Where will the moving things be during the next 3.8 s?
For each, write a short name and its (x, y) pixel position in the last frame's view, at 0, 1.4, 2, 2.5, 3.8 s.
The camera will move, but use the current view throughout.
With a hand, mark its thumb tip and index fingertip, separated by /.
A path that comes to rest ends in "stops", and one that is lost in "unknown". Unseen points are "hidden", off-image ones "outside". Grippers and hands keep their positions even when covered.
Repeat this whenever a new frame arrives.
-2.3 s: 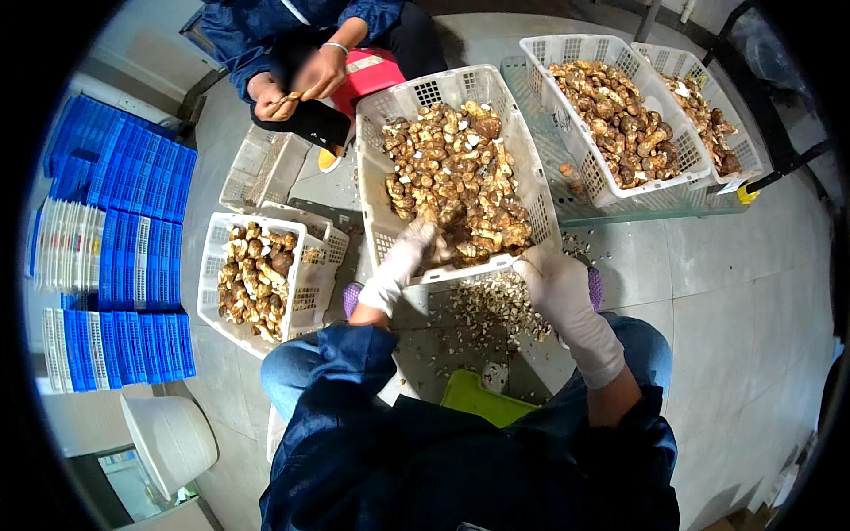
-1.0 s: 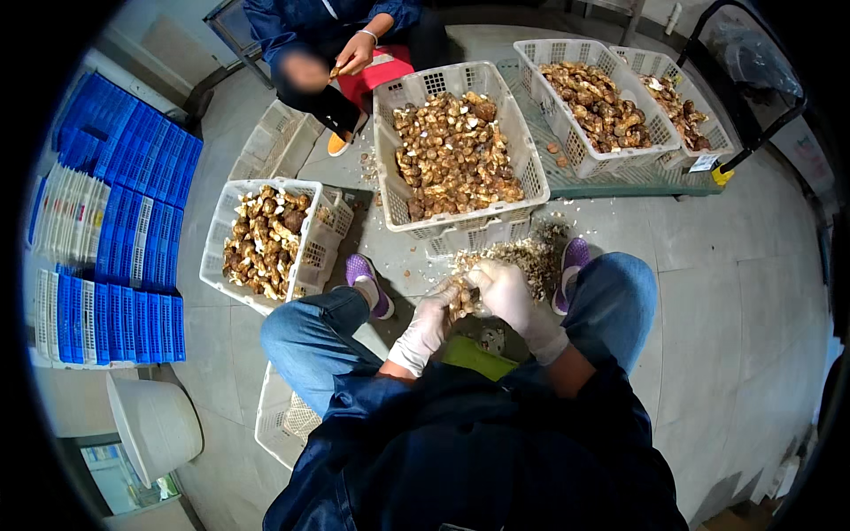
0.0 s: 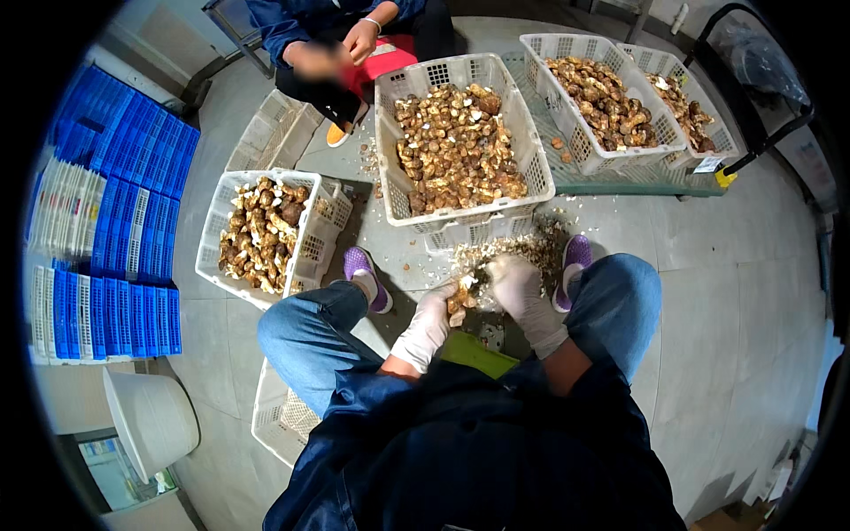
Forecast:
small paring knife: (481, 273) hidden (480, 246) hidden hidden
handful of small brown mushrooms: hidden hidden (456, 251) (453, 277) (457, 296)
left hand: (451, 284)/(466, 282) (457, 212)/(454, 200) (461, 254)/(460, 241) (465, 279)/(463, 262) (455, 278)/(468, 280)
right hand: (486, 269)/(491, 274) (523, 213)/(527, 213) (487, 241)/(491, 243) (493, 249)/(489, 251) (483, 267)/(487, 267)

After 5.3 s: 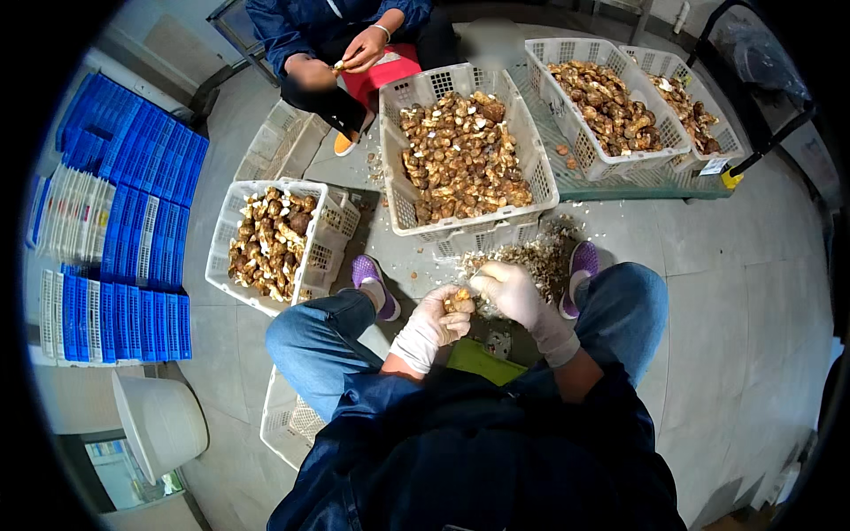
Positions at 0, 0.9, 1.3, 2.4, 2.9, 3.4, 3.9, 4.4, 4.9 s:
small paring knife: (467, 281) (506, 260) (527, 225) (536, 195) (519, 190) hidden hidden hidden (492, 275)
handful of small brown mushrooms: (458, 301) (376, 266) (367, 233) hidden hidden hidden hidden hidden hidden
handful of brown mushrooms with pale stems: hidden hidden hidden hidden hidden (465, 280) (460, 294) (462, 304) (464, 306)
left hand: (455, 287)/(463, 295) (353, 252)/(370, 248) (350, 214)/(363, 214) (463, 205)/(450, 199) (471, 196)/(465, 194) (474, 286)/(474, 274) (469, 293)/(469, 285) (460, 286)/(468, 283) (452, 284)/(470, 298)
right hand: (492, 273)/(493, 272) (506, 260)/(506, 266) (529, 215)/(525, 224) (544, 197)/(548, 203) (536, 186)/(541, 187) (481, 259)/(479, 257) (483, 264)/(487, 268) (483, 274)/(485, 278) (489, 269)/(495, 275)

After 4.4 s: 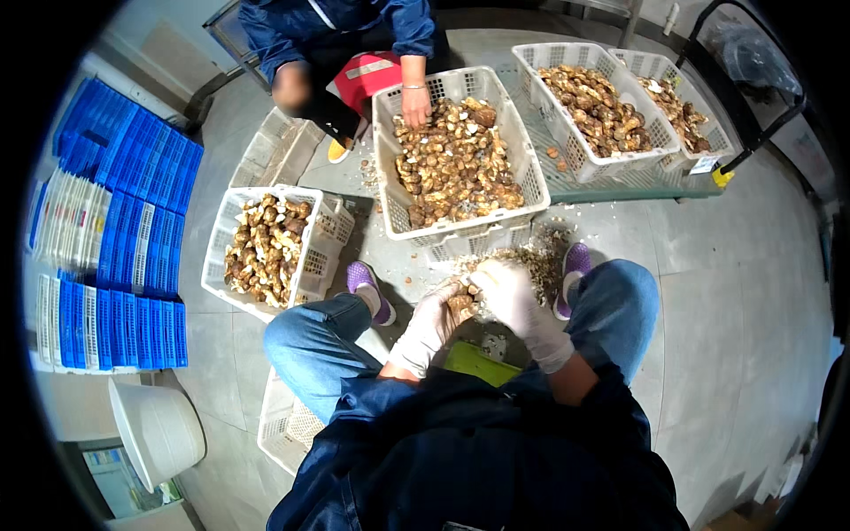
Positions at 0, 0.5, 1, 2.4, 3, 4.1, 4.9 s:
small paring knife: hidden (490, 272) (505, 268) (501, 246) (541, 201) (499, 272) (493, 268)
handful of brown mushrooms with pale stems: (461, 300) (463, 303) (452, 302) (289, 244) hidden hidden hidden
handful of small brown mushrooms: hidden hidden hidden hidden hidden (459, 307) (459, 289)
left hand: (459, 282)/(467, 279) (451, 281)/(468, 294) (441, 277)/(455, 289) (278, 237)/(288, 230) (492, 198)/(505, 191) (454, 292)/(466, 297) (467, 293)/(463, 281)
right hand: (481, 270)/(484, 275) (488, 266)/(493, 271) (498, 264)/(501, 267) (504, 257)/(502, 244) (551, 208)/(554, 202) (491, 266)/(496, 270) (493, 264)/(496, 267)

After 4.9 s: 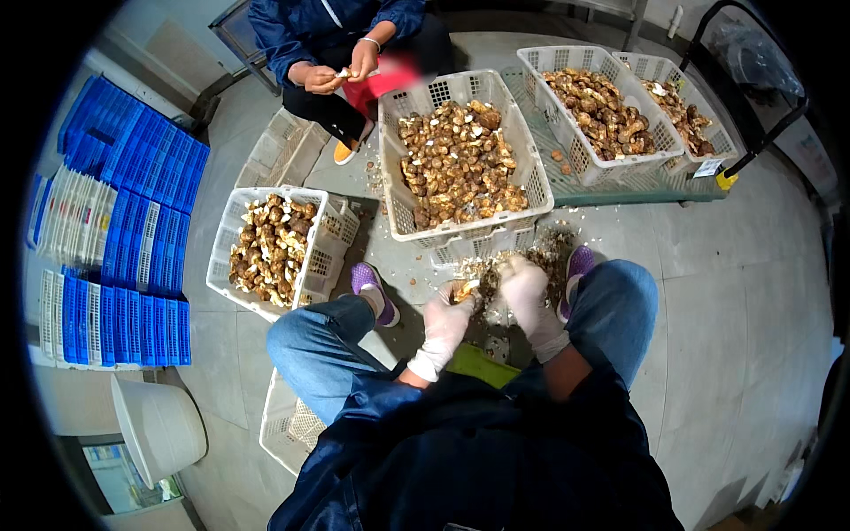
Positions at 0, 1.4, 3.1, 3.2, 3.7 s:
small paring knife: (497, 271) (552, 193) (490, 276) (465, 286) hidden
brown-capped mushroom with thick stem: hidden hidden (458, 316) (458, 317) (464, 292)
left hand: (471, 296)/(467, 284) (502, 209)/(493, 200) (465, 306)/(473, 296) (459, 303)/(468, 292) (476, 298)/(477, 285)
right hand: (497, 267)/(500, 271) (556, 192)/(553, 194) (496, 272)/(498, 270) (486, 276)/(488, 276) (477, 282)/(478, 279)

